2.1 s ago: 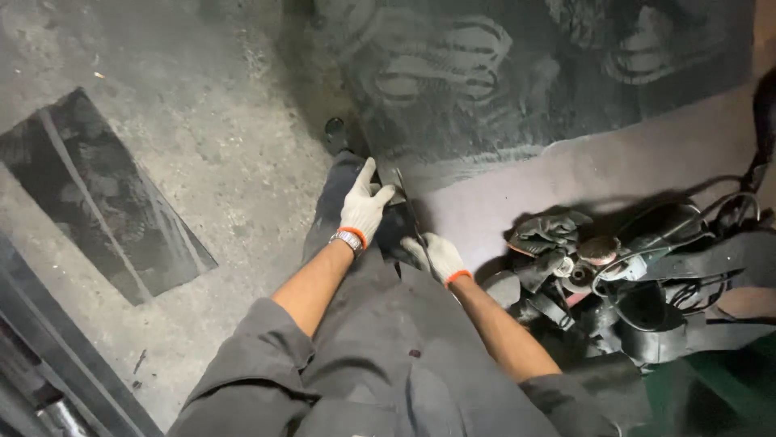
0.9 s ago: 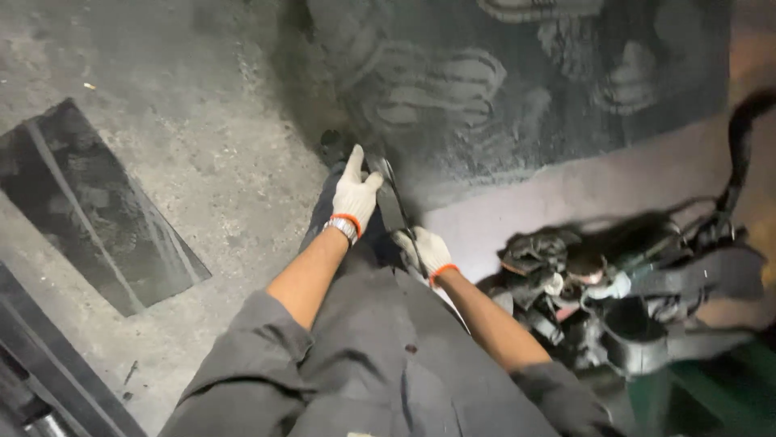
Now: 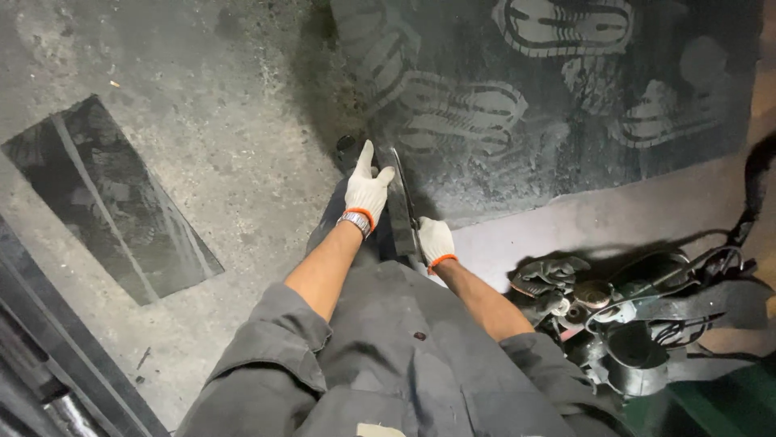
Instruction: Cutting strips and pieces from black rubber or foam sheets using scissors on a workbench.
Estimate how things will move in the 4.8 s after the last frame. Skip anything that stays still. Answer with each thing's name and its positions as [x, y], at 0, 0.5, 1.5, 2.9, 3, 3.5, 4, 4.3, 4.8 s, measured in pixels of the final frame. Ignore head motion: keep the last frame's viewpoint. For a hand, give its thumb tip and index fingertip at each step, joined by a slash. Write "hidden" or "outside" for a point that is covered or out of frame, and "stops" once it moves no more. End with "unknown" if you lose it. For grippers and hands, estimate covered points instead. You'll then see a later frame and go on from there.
large metal scissors: [410, 209] [407, 172] [400, 168] [382, 106] [385, 111] [381, 93] [377, 74] [374, 72] [367, 53]
large black rubber sheet with shoe prints: [546, 95] [557, 87] [550, 84] [553, 72] [561, 76] [558, 80] [564, 74] stops
black rubber strip: [400, 218] [399, 200] [388, 179] [381, 152] [381, 154] [384, 140] [381, 131] [368, 131] [352, 113]
left hand: [393, 172]/[369, 143] [393, 173]/[371, 144] [376, 129]/[355, 101] [365, 85]/[344, 64] [359, 71]/[338, 53] [355, 52]/[335, 26] [355, 47]/[339, 24] [351, 41]/[336, 23] [346, 45]/[331, 21]
right hand: [405, 226]/[418, 231] [407, 195]/[413, 209] [400, 182]/[409, 196] [391, 132]/[397, 141] [392, 134]/[397, 143] [384, 143]/[394, 149] [385, 95]/[391, 112] [374, 94]/[386, 108] [365, 79]/[382, 97]

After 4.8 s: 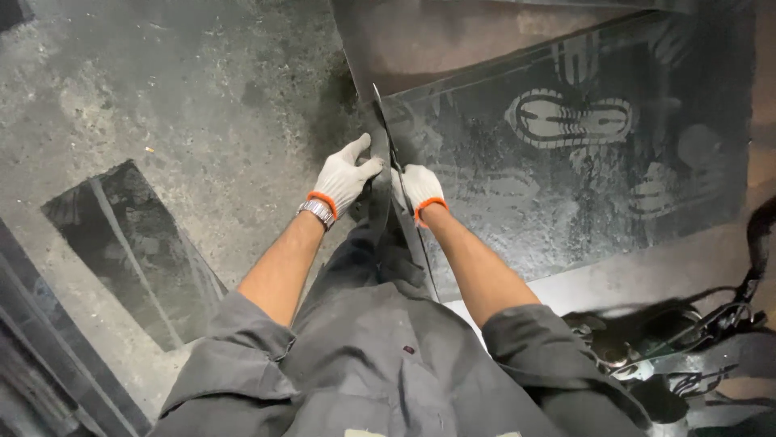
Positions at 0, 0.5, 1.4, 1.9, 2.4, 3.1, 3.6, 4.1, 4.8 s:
large metal scissors: [392, 148] [395, 164] [466, 261] [486, 279] [483, 331] [480, 351] [468, 346] [458, 335] [448, 322]
large black rubber sheet with shoe prints: [570, 154] [568, 156] [568, 156] [568, 156] [561, 152] [551, 163] [558, 197] [557, 210] [556, 208]
black rubber strip: [381, 204] [387, 153] outside [508, 13] [508, 13] hidden hidden hidden hidden
left hand: [380, 163]/[365, 137] [385, 179]/[380, 157] outside [430, 232]/[412, 224] [437, 226]/[421, 237] [417, 224]/[404, 217] [439, 298]/[424, 295] [443, 315]/[437, 313] [436, 314]/[419, 283]
right hand: [391, 172]/[405, 182] [403, 177]/[401, 188] [453, 272]/[456, 283] [469, 288]/[472, 298] [470, 341]/[468, 353] [478, 370]/[488, 370] [471, 367]/[476, 361] [450, 355]/[461, 363] [447, 343]/[455, 343]

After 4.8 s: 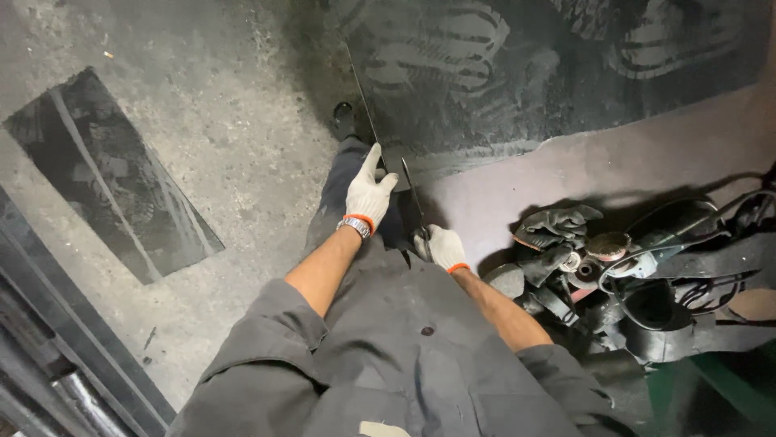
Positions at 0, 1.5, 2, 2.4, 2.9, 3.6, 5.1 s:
large metal scissors: [418, 214] [408, 182] [401, 150] [394, 149] [390, 111] [387, 116] [371, 71]
large black rubber sheet with shoe prints: [546, 61] [546, 33] [541, 2] outside outside outside outside
black rubber strip: hidden [393, 171] [388, 158] [378, 152] [374, 135] [367, 124] [353, 91]
left hand: [394, 178]/[375, 146] [381, 144]/[362, 111] [383, 121]/[360, 94] [369, 99]/[346, 66] [362, 89]/[345, 60] [354, 56]/[331, 25] [335, 13]/outside
right hand: [416, 235]/[426, 238] [401, 195]/[412, 206] [405, 170]/[411, 180] [397, 168]/[408, 178] [393, 135]/[402, 151] [388, 136]/[400, 147] [367, 92]/[386, 108]

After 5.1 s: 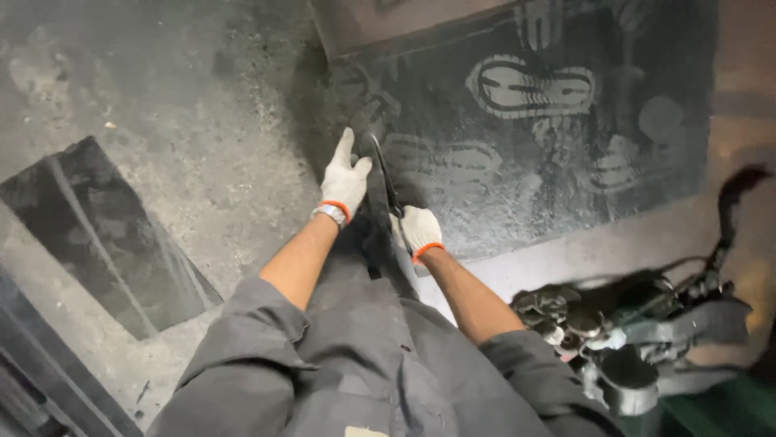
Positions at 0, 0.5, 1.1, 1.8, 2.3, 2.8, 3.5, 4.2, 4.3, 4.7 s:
large metal scissors: [390, 192] [384, 163] [383, 167] [371, 130] [374, 133] [369, 129] [361, 101] [421, 73] [447, 74] [473, 74]
large black rubber sheet with shoe prints: [533, 127] [537, 127] [541, 125] [538, 121] [543, 124] [540, 120] [547, 110] [554, 125] stops
black rubber strip: [380, 218] [375, 198] [371, 183] [362, 140] [361, 123] [352, 116] [346, 125] [398, 55] [426, 39] outside
left hand: [365, 159]/[345, 128] [368, 158]/[350, 129] [359, 125]/[339, 97] [355, 125]/[340, 98] [350, 88]/[334, 64] [340, 88]/[331, 65] [337, 85]/[340, 89] outside outside outside
right hand: [388, 212]/[403, 221] [384, 182]/[397, 193] [384, 190]/[395, 196] [368, 158]/[384, 170] [371, 158]/[387, 166] [364, 151]/[383, 167] [352, 121]/[368, 131] [395, 94]/[417, 103] [423, 94]/[457, 93] [389, 34]/[400, 21]

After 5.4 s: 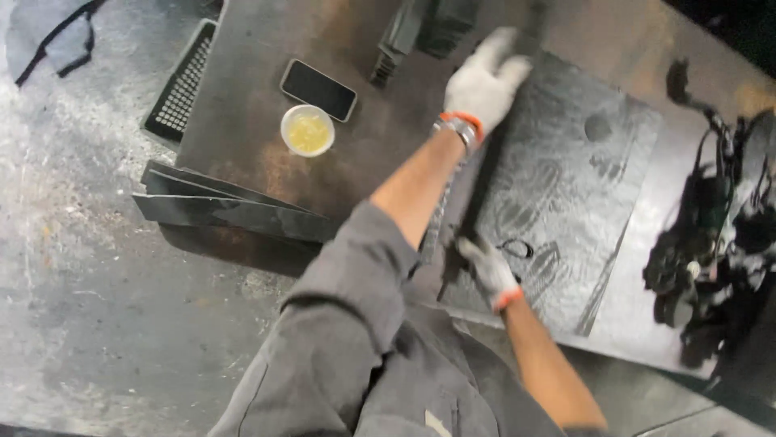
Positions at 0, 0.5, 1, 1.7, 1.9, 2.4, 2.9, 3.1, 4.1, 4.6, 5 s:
large metal scissors: [500, 248] [500, 248] [508, 262] [524, 290] [549, 293] [570, 302] [577, 316] [636, 337] [673, 360] [665, 361] [651, 356]
large black rubber sheet with shoe prints: [564, 194] [564, 194] [564, 194] [564, 194] [564, 194] [564, 194] [564, 194] [564, 194] [552, 218] [562, 221] [576, 224]
black rubber strip: [503, 127] [434, 140] [434, 140] [434, 140] [434, 140] hidden hidden hidden hidden hidden hidden
left hand: [520, 70]/[502, 39] [442, 253]/[439, 244] [479, 304]/[477, 302] [563, 383]/[557, 371] [598, 393]/[591, 391] [704, 432]/[690, 430] [698, 420]/[683, 414] [600, 364]/[577, 356] [576, 341]/[568, 345] [597, 345]/[579, 345] [604, 351]/[591, 351]
right hand: [462, 244]/[456, 235] [499, 279]/[515, 271] [508, 278]/[519, 256] [533, 291]/[540, 284] [549, 286]/[551, 292] [610, 307]/[606, 306] [619, 320]/[612, 307] [642, 337]/[630, 320] [670, 354]/[670, 346] [653, 353]/[650, 351] [641, 352]/[643, 346]

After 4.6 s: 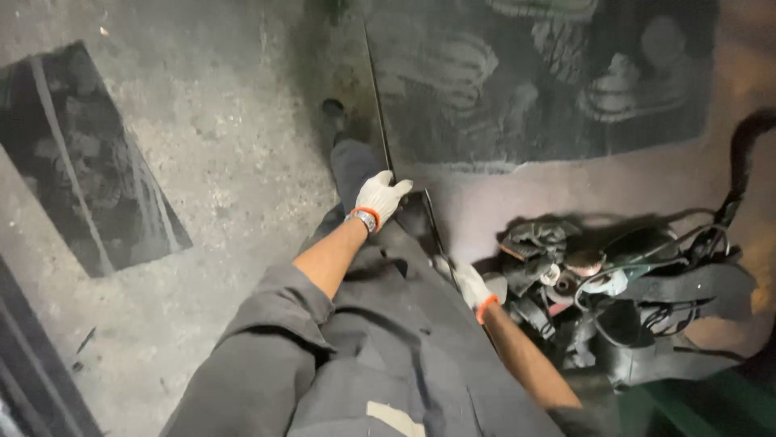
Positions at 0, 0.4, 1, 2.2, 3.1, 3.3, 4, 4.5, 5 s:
large metal scissors: [439, 243] [430, 234] [420, 230] [419, 217] [414, 218] [413, 215] [412, 207] [410, 185] [405, 189]
large black rubber sheet with shoe prints: [533, 67] [539, 84] [538, 90] [534, 97] [537, 96] [541, 97] [533, 89] [536, 81] [533, 83]
black rubber strip: hidden hidden hidden [401, 202] [404, 208] [404, 208] [399, 193] [401, 182] [396, 178]
left hand: [407, 179]/[392, 179] [405, 189]/[394, 193] [402, 185]/[394, 183] [401, 184]/[396, 184] [401, 183]/[382, 148] [401, 182]/[382, 147] [397, 181]/[378, 146] [399, 156]/[378, 126] [391, 147]/[374, 118]
right hand: [433, 258]/[431, 266] [425, 253]/[429, 265] [415, 247]/[424, 256] [413, 233]/[416, 244] [406, 239]/[417, 246] [409, 240]/[416, 243] [402, 227]/[409, 237] [403, 207]/[410, 213] [400, 209]/[412, 216]

